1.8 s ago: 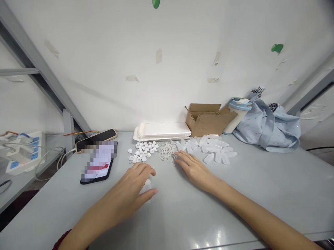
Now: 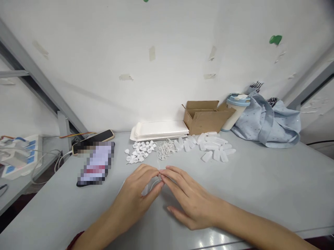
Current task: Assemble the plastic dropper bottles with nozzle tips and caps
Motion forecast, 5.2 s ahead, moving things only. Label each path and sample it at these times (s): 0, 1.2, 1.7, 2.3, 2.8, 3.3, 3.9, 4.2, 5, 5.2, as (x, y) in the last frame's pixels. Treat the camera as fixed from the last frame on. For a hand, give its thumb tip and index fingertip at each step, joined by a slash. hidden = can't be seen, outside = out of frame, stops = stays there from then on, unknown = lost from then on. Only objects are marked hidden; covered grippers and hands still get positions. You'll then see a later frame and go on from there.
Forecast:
translucent dropper bottle: hidden (185, 172) (186, 173) (173, 190) (172, 185) (171, 181) (176, 179) (175, 176) (169, 187) (165, 187)
white nozzle tip with tethered cap: (159, 172) (155, 168) (156, 171) (162, 177) (163, 175) (163, 170) (166, 170) (168, 168) (163, 176) (162, 175)
left hand: (160, 182)/(165, 179) (154, 174)/(156, 179) (155, 176)/(158, 181) (160, 183)/(165, 184) (161, 186)/(170, 181) (162, 188)/(168, 184) (161, 189)/(173, 175) (163, 193)/(174, 177) (169, 190)/(166, 179) (163, 193)/(165, 180)
right hand: (172, 208)/(159, 178) (185, 174)/(189, 182) (188, 174)/(186, 173) (174, 196)/(166, 184) (174, 192)/(166, 174) (172, 186)/(164, 173) (175, 182)/(167, 170) (175, 179)/(169, 170) (167, 184)/(166, 179) (169, 186)/(165, 179)

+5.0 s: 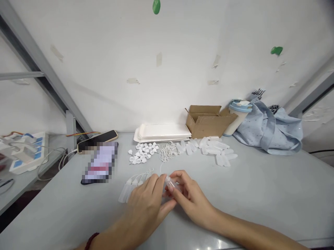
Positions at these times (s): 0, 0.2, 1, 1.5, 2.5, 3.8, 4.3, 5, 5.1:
translucent dropper bottle: (173, 186) (169, 186) (154, 192) (153, 195) (153, 195) (153, 195) hidden hidden hidden
translucent dropper bottle: hidden hidden hidden hidden (183, 158) (187, 163) (177, 188) stops
white nozzle tip with tethered cap: (166, 176) (165, 175) (156, 174) (154, 175) hidden hidden hidden hidden hidden
white nozzle tip with tethered cap: hidden hidden (172, 173) (170, 173) (164, 174) (163, 169) (169, 175) stops
left hand: (172, 190)/(170, 180) (165, 193)/(168, 180) (148, 198)/(157, 185) (148, 200)/(156, 185) (156, 179)/(161, 184) (156, 175)/(163, 178) (166, 183)/(173, 182) (166, 188)/(179, 182) (166, 188)/(177, 182)
right hand: (170, 185)/(168, 179) (172, 186)/(168, 180) (180, 180)/(175, 178) (181, 179)/(175, 176) (185, 165)/(178, 158) (185, 165)/(185, 161) (175, 188)/(175, 178) (177, 181)/(175, 177) (177, 180)/(175, 177)

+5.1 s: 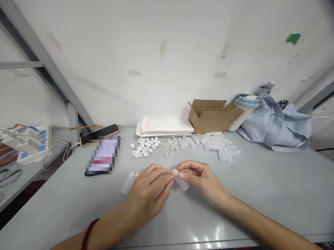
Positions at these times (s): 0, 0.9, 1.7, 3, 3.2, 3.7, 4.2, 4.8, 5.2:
translucent dropper bottle: (181, 182) (178, 183) (165, 186) stops
white nozzle tip with tethered cap: (173, 169) (174, 172) (164, 173) (163, 169) (163, 169) (163, 172) stops
left hand: (168, 181)/(180, 176) (176, 185)/(175, 170) (163, 192)/(167, 177) (157, 191)/(163, 180) (156, 191)/(164, 180) (164, 192)/(166, 179) (166, 157)/(163, 158) (166, 139)/(166, 143) (168, 135)/(168, 138)
right hand: (180, 174)/(178, 171) (177, 174)/(175, 169) (171, 195)/(164, 175) (170, 196)/(163, 176) (170, 198)/(163, 177) (172, 189)/(164, 175) (182, 169)/(175, 163) (180, 172)/(175, 167) (180, 172)/(175, 167)

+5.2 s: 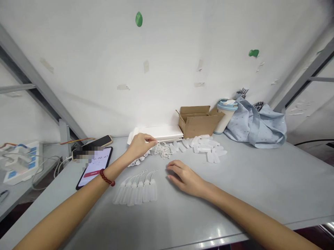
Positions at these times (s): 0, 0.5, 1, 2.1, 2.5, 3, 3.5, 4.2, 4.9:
translucent dropper bottle: hidden hidden (176, 146) (156, 174) (158, 173) (158, 172) (161, 170) (159, 170) (160, 178)
white nozzle tip with tethered cap: (157, 142) (158, 140) (144, 157) (151, 167) (157, 170) (159, 168) (162, 165) (159, 164) (160, 172)
left hand: (156, 142)/(158, 145) (158, 139)/(159, 142) (143, 158)/(143, 160) (148, 166)/(151, 168) (152, 174)/(158, 174) (156, 178)/(162, 171) (161, 184)/(165, 169) (156, 178)/(161, 172) (163, 183)/(161, 173)
right hand: (170, 176)/(165, 172) (169, 178)/(165, 174) (179, 153)/(172, 152) (163, 181)/(162, 176) (164, 180)/(163, 176) (166, 179)/(163, 174) (168, 176)/(163, 162) (167, 177)/(163, 167) (165, 181)/(159, 173)

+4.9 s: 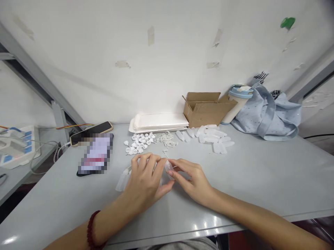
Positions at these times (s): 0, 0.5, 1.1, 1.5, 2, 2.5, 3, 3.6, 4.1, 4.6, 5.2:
translucent dropper bottle: (170, 170) (166, 177) stops
translucent dropper bottle: hidden hidden hidden hidden hidden hidden hidden (186, 137) (187, 138) (173, 159) (172, 166)
white nozzle tip with tethered cap: (166, 162) (164, 166) hidden hidden hidden (162, 167) stops
white nozzle tip with tethered cap: (165, 153) (165, 153) (165, 153) (165, 153) (165, 153) (175, 152) (165, 163) (156, 158) (156, 158) (155, 158) (157, 162)
left hand: (169, 173)/(166, 163) (166, 182)/(166, 169) (164, 184)/(163, 169) (164, 184)/(163, 169) (171, 187)/(164, 167) (156, 158)/(158, 157) (158, 161)/(164, 163) (157, 158)/(157, 163) (159, 161)/(160, 163) (161, 160)/(161, 163) (164, 166)/(165, 165)
right hand: (171, 171)/(165, 163) (172, 171)/(164, 169) (172, 172)/(161, 163) (173, 173)/(160, 162) (175, 167)/(167, 161) (179, 155)/(173, 154) (173, 167)/(168, 168) (187, 143)/(181, 137) (190, 141)/(186, 144) (174, 162)/(174, 160) (174, 169)/(167, 157)

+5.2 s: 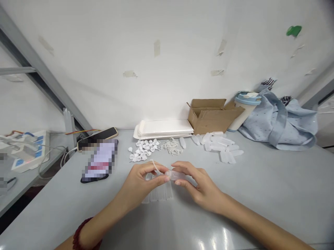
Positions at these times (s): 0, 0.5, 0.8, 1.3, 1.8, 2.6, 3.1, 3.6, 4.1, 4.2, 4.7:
translucent dropper bottle: (177, 176) (176, 175) (178, 171) (178, 182) (175, 187) (174, 189) (176, 189) stops
translucent dropper bottle: (183, 143) (183, 143) (183, 143) (183, 143) (183, 143) (183, 143) (185, 141) (195, 155) (196, 156) (194, 158) (189, 170)
white nozzle tip with tethered cap: (161, 171) (165, 168) (171, 164) (174, 170) (174, 173) hidden hidden (174, 177) stops
white nozzle tip with tethered cap: hidden hidden hidden hidden hidden hidden hidden (182, 148) (174, 122) (168, 121) (170, 167)
left hand: (169, 176)/(170, 175) (169, 174)/(172, 175) (172, 177)/(171, 165) (177, 188)/(175, 172) (175, 195)/(176, 178) (180, 207)/(177, 177) (177, 192)/(177, 174) (182, 152)/(183, 154) (175, 125)/(174, 124) (168, 123)/(167, 122) (173, 166)/(169, 172)
right hand: (179, 180)/(172, 166) (178, 179)/(168, 168) (177, 175)/(173, 165) (178, 171)/(174, 174) (180, 176)/(177, 182) (186, 157)/(183, 160) (188, 143)/(185, 147) (191, 157)/(190, 156) (192, 158)/(187, 153) (190, 160)/(186, 155) (188, 169)/(180, 164)

